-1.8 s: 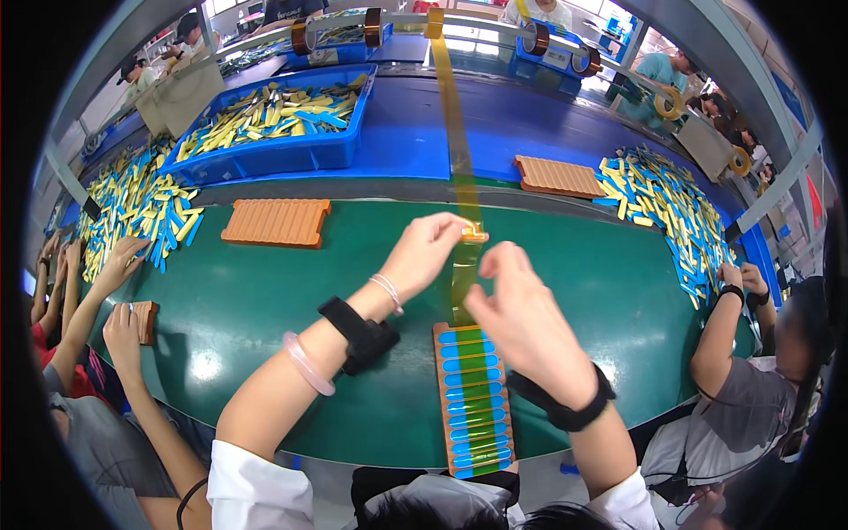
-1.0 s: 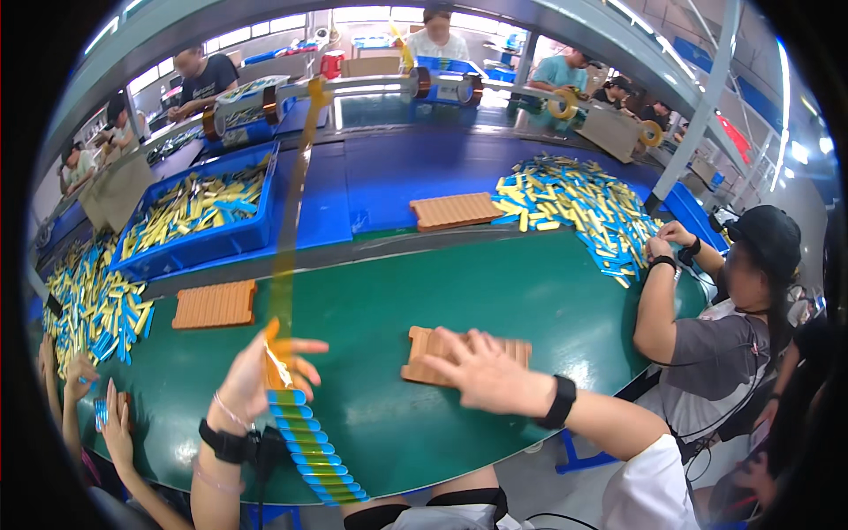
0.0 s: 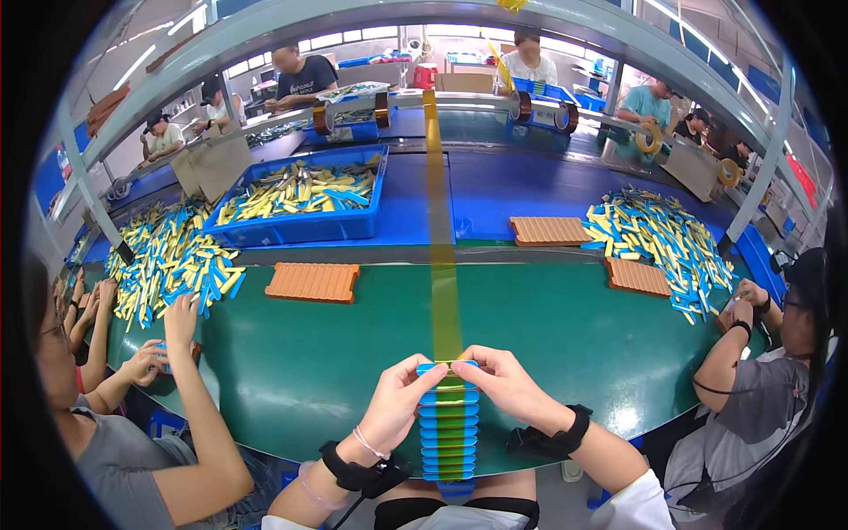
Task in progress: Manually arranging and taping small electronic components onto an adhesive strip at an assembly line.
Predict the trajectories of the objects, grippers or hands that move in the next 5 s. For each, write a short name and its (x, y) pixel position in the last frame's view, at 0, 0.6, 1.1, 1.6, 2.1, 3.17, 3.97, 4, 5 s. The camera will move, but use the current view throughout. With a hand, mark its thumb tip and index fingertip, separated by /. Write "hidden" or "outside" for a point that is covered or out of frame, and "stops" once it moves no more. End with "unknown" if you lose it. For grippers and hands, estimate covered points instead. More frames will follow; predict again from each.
amber tape strip with blue components: (448, 367) (477, 451) (477, 466) (491, 458) (481, 460) (486, 424) (507, 441) stops
left hand: (442, 365)/(445, 372) (470, 465)/(472, 463) (478, 478)/(471, 476) (443, 509)/(447, 522) (420, 413)/(441, 424) (323, 360)/(331, 359) (226, 379)/(220, 374) (225, 381)/(219, 377) (349, 398)/(341, 393)
right hand: (455, 363)/(454, 374) (489, 460)/(485, 460) (491, 475)/(495, 473) (498, 464)/(500, 462) (491, 462)/(493, 462) (504, 431)/(501, 437) (513, 441)/(510, 440) (514, 443)/(510, 441) (502, 457)/(500, 455)

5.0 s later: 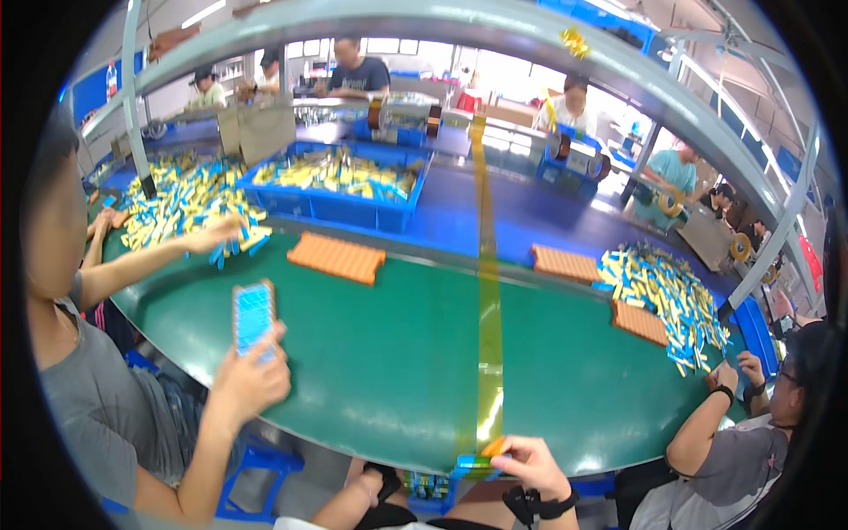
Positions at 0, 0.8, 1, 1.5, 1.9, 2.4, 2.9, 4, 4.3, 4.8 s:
amber tape strip with blue components: (485, 454) (484, 459) (485, 464) (473, 431) (470, 411) (466, 404) (467, 404) (470, 387) (473, 377) (473, 374)
orange grooved tray: (253, 319) (253, 319) (344, 369) (450, 413) (465, 403) stops
left hand: (325, 385)/(317, 378) (305, 422)/(281, 381) (325, 428)/(315, 394) (431, 485)/(423, 445) (446, 476)/(438, 433) (426, 472)/(441, 444) (432, 482)/(457, 474) (433, 441)/(452, 406) (448, 416)/(428, 349) (444, 420)/(437, 344)
right hand: (481, 466)/(478, 464) (490, 468)/(485, 465) (490, 471)/(487, 467) (489, 476)/(489, 471) (491, 472)/(512, 467) (484, 470)/(507, 469) (485, 469)/(508, 468) (475, 438)/(494, 426) (474, 444)/(493, 429) (471, 447)/(492, 430)

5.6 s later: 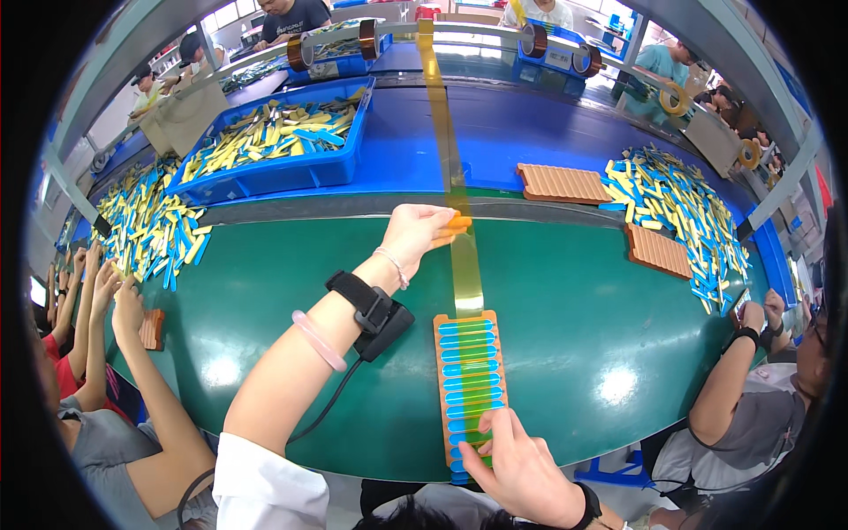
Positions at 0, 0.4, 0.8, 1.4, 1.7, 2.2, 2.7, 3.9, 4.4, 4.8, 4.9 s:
amber tape strip with blue components: (470, 331) (474, 324) (479, 324) (543, 322) (501, 336) (501, 336) (446, 350) (456, 344) (456, 349) (445, 350) (443, 352)
orange grooved tray: (470, 390) (470, 390) (470, 390) (477, 387) (400, 329) (264, 243) (268, 236) stops
left hand: (460, 212)/(460, 217) (469, 229)/(468, 233) (457, 183)/(468, 198) (467, 379)/(507, 363) (392, 316)/(415, 300) (274, 242)/(278, 219) (420, 330)/(410, 296) (431, 336)/(438, 327) (445, 338)/(455, 340) (416, 332)/(426, 331) (412, 334)/(425, 334)
right hand: (465, 450)/(489, 428) (463, 366)/(484, 341) (510, 293)/(526, 261) (598, 375)/(571, 349) (573, 394)/(575, 359) (531, 428)/(548, 384) (495, 442)/(493, 403) unknown

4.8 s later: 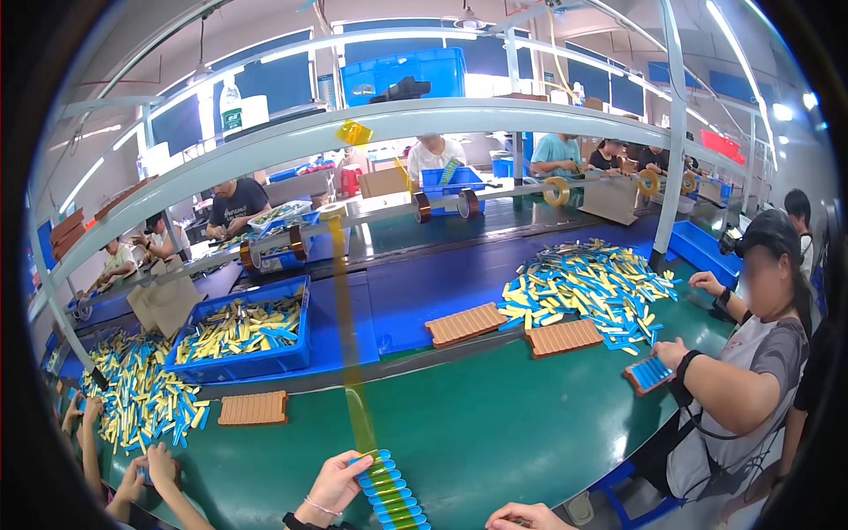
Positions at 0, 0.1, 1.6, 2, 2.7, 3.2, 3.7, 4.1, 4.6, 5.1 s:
amber tape strip with blue components: (370, 454) (369, 456) (355, 453) (328, 455) (391, 494) outside outside (430, 508) (423, 495) (426, 493)
orange grooved tray: (651, 374) (651, 374) (492, 482) (383, 472) (381, 477) (381, 477) (393, 476) (409, 490) (415, 486) (415, 486)
left hand: (368, 458)/(376, 457) (366, 460)/(377, 459) (346, 459)/(362, 459) (334, 460)/(346, 461) (401, 501)/(402, 506) outside outside/(389, 509) outside/(399, 525) outside outside
right hand: (499, 524)/(492, 527) (507, 517)/(501, 518) outside/(554, 479) (411, 526)/(440, 479) (417, 495)/(420, 497) outside outside outside outside/(482, 528) outside/(485, 528)

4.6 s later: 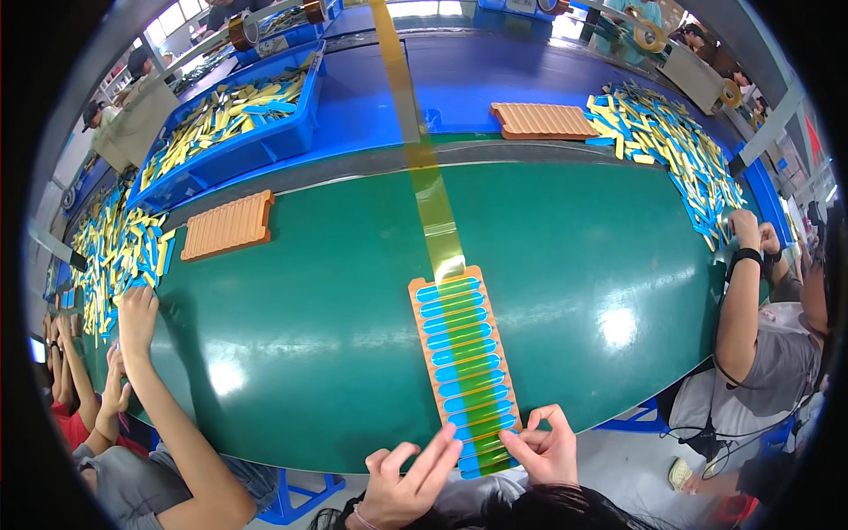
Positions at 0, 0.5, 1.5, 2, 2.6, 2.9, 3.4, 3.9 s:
amber tape strip with blue components: (470, 371) (471, 366) (468, 355) (468, 350) (464, 333) (451, 292) (459, 286) (445, 278)
left hand: (438, 458)/(443, 437) (446, 466)/(473, 444) (448, 448)/(474, 420) (461, 461)/(481, 430) (422, 260)/(401, 234) (428, 155)/(432, 167) (437, 161)/(447, 165) (439, 178)/(430, 201)
right hand: (505, 434)/(532, 425) (510, 434)/(536, 425) (507, 419)/(525, 373) (489, 400)/(503, 371) (489, 383)/(501, 356) (475, 384)/(490, 353) (432, 253)/(450, 228) (534, 283)/(536, 236)

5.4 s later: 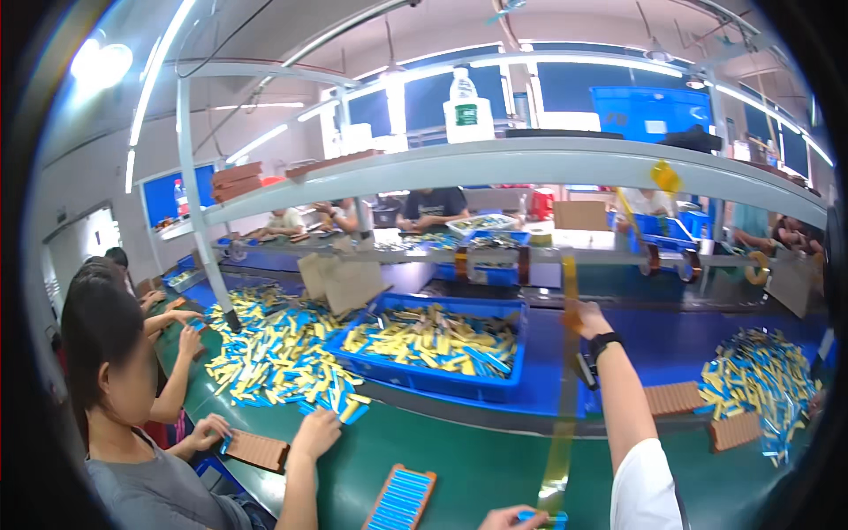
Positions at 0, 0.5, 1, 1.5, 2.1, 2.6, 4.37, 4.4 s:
amber tape strip with blue components: (551, 503) (568, 466) outside outside (541, 512) (539, 493) stops
orange grooved tray: (399, 503) (399, 503) (402, 510) outside outside stops
left hand: (538, 510)/(544, 505) outside outside/(361, 519) outside outside outside stops
right hand: (564, 309)/(565, 312) (610, 239)/(602, 233) (777, 166)/(732, 131) unknown

